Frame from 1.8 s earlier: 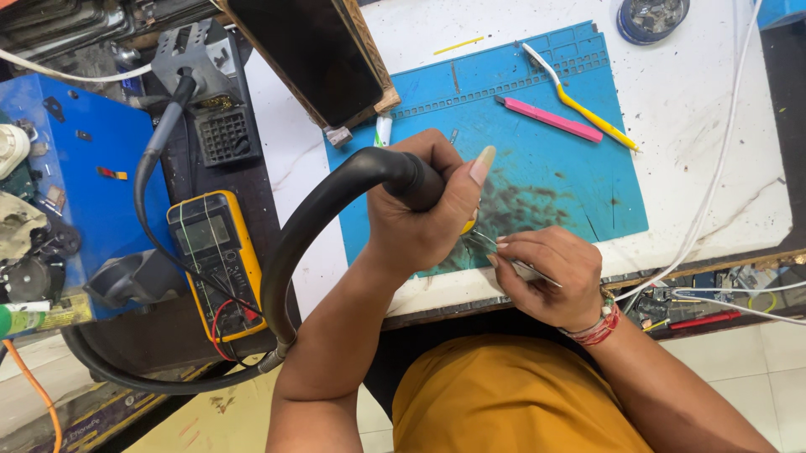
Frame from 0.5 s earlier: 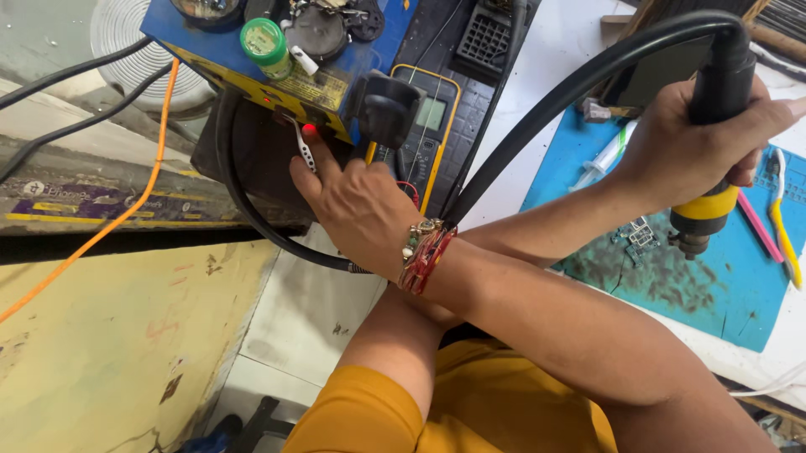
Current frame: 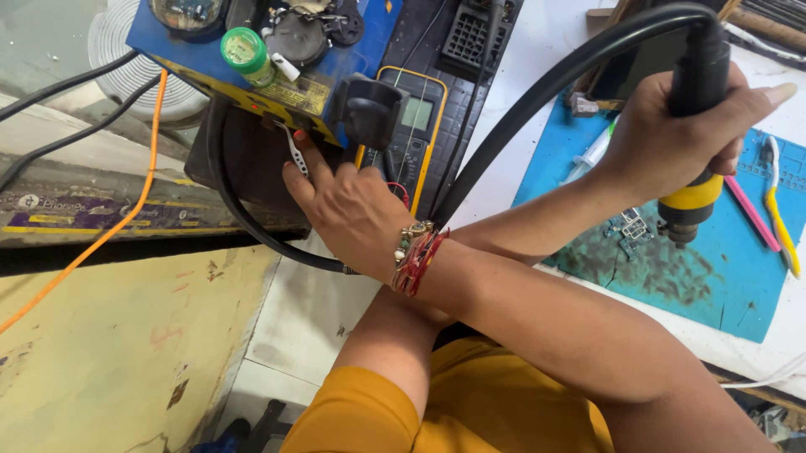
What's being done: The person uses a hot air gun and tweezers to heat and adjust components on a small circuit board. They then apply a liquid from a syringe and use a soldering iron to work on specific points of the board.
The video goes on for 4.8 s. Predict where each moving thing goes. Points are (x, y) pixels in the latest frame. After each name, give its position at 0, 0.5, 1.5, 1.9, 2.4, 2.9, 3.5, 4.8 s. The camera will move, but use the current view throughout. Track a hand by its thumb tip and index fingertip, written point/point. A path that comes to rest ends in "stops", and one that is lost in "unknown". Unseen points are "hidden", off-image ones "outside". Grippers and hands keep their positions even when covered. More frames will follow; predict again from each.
black and yellow hot air gun: (693, 161) (694, 176) (734, 221) (727, 222) (724, 219) (717, 217) stops
curved metal tweezers: (295, 151) (553, 377) (690, 317) (686, 319) (677, 318) (675, 317) (686, 315) (692, 310)
left hand: (773, 102)/(743, 124) (771, 133)/(729, 153) (797, 234)/(750, 241) (790, 232)/(743, 241) (789, 229)/(743, 237) (781, 225)/(734, 232) stops
right hand: (330, 206)/(295, 160) outside/(575, 409) (668, 301)/(689, 297) (662, 304)/(683, 301) (655, 303)/(676, 301) (652, 300)/(673, 300) (662, 300)/(687, 297) (669, 294)/(690, 294)

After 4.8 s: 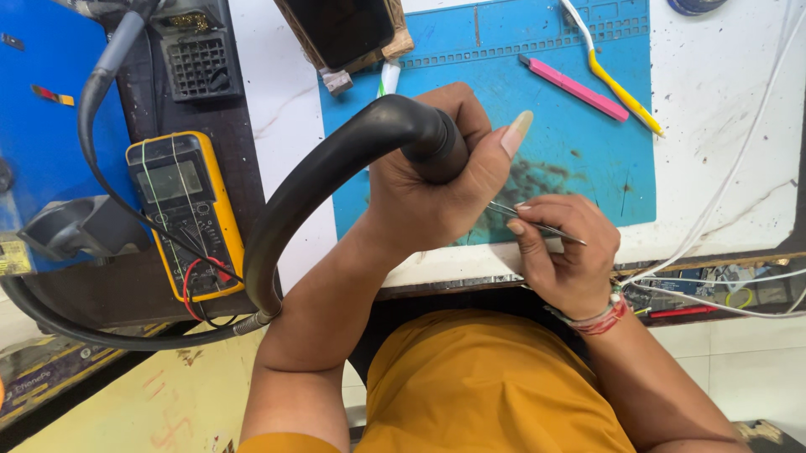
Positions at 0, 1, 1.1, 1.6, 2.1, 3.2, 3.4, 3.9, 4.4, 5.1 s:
black and yellow hot air gun: (446, 160) (441, 158) (441, 158) (438, 153) (433, 151) (392, 152) (381, 152) (253, 305) (43, 218) (75, 238)
curved metal tweezers: (538, 225) (529, 226) (529, 226) (529, 225) (528, 224) (566, 199) (567, 200) (569, 209) (559, 216) (563, 218)
left hand: (512, 137)/(472, 171) (507, 136)/(472, 166) (508, 135)/(472, 166) (509, 133)/(473, 164) (505, 131)/(467, 164) (445, 103)/(420, 146) (411, 101)/(400, 138) (152, 417)/(203, 335) (15, 303)/(36, 252) (414, 226)/(423, 157)
right hand: (514, 216)/(528, 211) (504, 218)/(519, 214) (504, 218)/(520, 215) (504, 218)/(520, 215) (504, 218)/(520, 215) (544, 190)/(561, 187) (547, 188)/(563, 188) (548, 199)/(561, 195) (536, 205)/(553, 200) (540, 208)/(558, 201)

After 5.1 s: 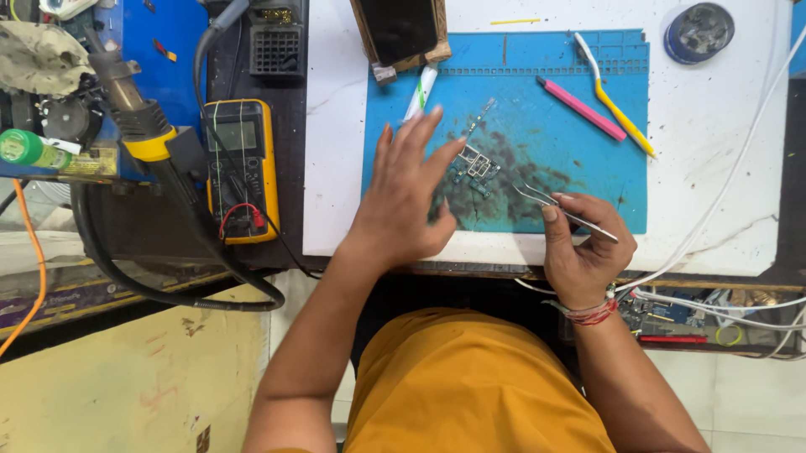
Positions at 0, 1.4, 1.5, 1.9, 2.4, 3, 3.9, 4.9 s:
curved metal tweezers: (569, 215) (652, 141) (611, 169) (587, 198) (561, 191) (555, 188) (559, 190) (533, 174)
white syringe with green stripe: (418, 99) (418, 99) (418, 99) (402, 115) (449, 191) (449, 190) (446, 176) (439, 93)
left hand: (439, 206)/(456, 144) (467, 194)/(442, 171) (445, 163)/(418, 141) (396, 136)/(381, 116) (431, 194)/(434, 169) (435, 197)/(436, 173) (431, 190)/(429, 163) (473, 206)/(454, 170)
right hand: (550, 205)/(566, 199) (628, 135)/(646, 123) (598, 166)/(604, 155) (571, 206)/(581, 186) (543, 206)/(550, 190) (537, 206)/(544, 190) (540, 204)/(548, 190) (522, 190)/(529, 179)

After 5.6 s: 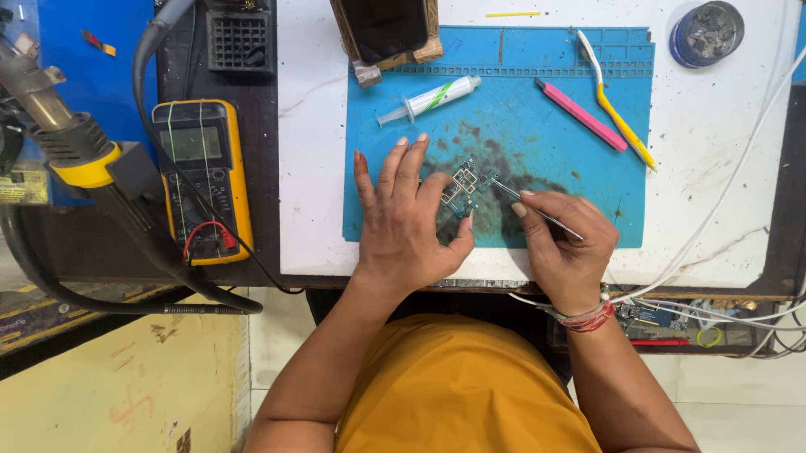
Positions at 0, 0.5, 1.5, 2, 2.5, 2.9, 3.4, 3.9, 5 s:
curved metal tweezers: (538, 210) (560, 208) (634, 103) stops
dark gray soldering iron: (175, 10) (175, 10) outside (546, 214) (787, 183) (613, 249) (590, 286) (595, 278) (548, 269)
left hand: (465, 222)/(444, 183) (465, 222)/(444, 183) (60, 29)/(60, 41) (521, 364)/(521, 312) (549, 407)/(561, 380) (483, 245)/(468, 217) (480, 233)/(453, 184) stops
right hand: (519, 206)/(527, 194) (539, 198)/(551, 185) (543, 219)/(556, 208) (492, 259)/(514, 242) (792, 219)/(765, 188) (608, 239)/(609, 230) (583, 289)/(583, 275) (583, 269)/(583, 246) (530, 249)/(543, 241)

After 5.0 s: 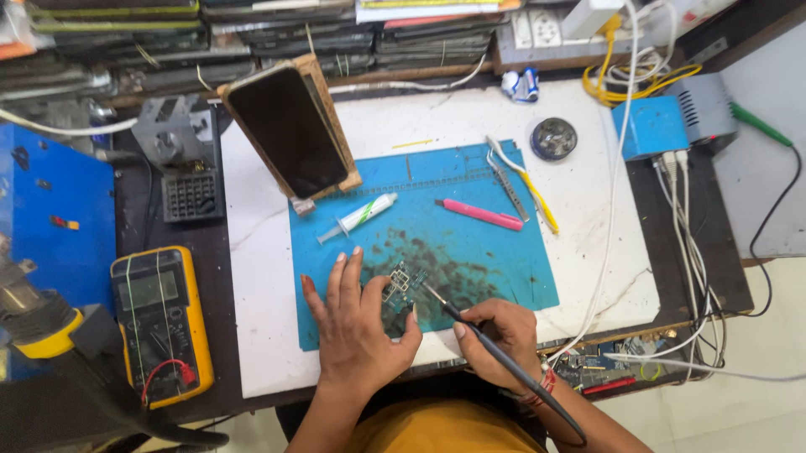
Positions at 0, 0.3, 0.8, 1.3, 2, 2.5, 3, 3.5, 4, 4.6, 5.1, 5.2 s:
dark gray soldering iron: (481, 338) (481, 338) (492, 348) (489, 351) (481, 359) (478, 360) (481, 360) (482, 359) (480, 359) (480, 360) (507, 314) (505, 299)
left hand: (410, 315)/(384, 283) (413, 317)/(384, 287) (418, 322)/(392, 291) (416, 329)/(392, 299) (411, 330)/(387, 295) (411, 334)/(385, 300) stops
right hand: (460, 324)/(469, 315) (461, 325)/(470, 316) (466, 326)/(474, 319) (469, 335)/(474, 324) (459, 344)/(471, 334) (460, 345)/(467, 335) (459, 344)/(467, 335) (460, 344)/(469, 333) (461, 344)/(468, 334) (459, 343)/(469, 336) (489, 300)/(499, 292) (484, 282)/(492, 278)

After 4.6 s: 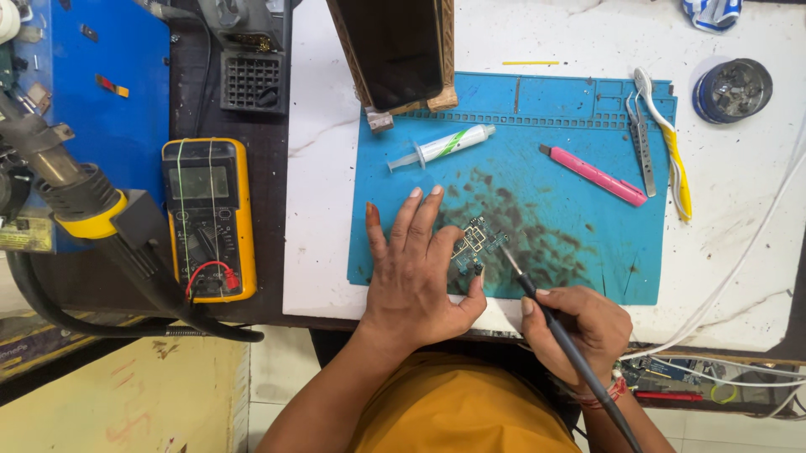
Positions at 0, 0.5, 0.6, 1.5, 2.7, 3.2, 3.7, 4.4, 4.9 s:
dark gray soldering iron: (550, 322) (599, 282) (603, 265) (559, 320) stops
right hand: (529, 297)/(544, 294) (582, 261)/(595, 255) (583, 241)/(594, 237) (534, 299)/(549, 291) (530, 295)/(548, 290) (534, 293)/(552, 289) (528, 295)/(545, 292) stops

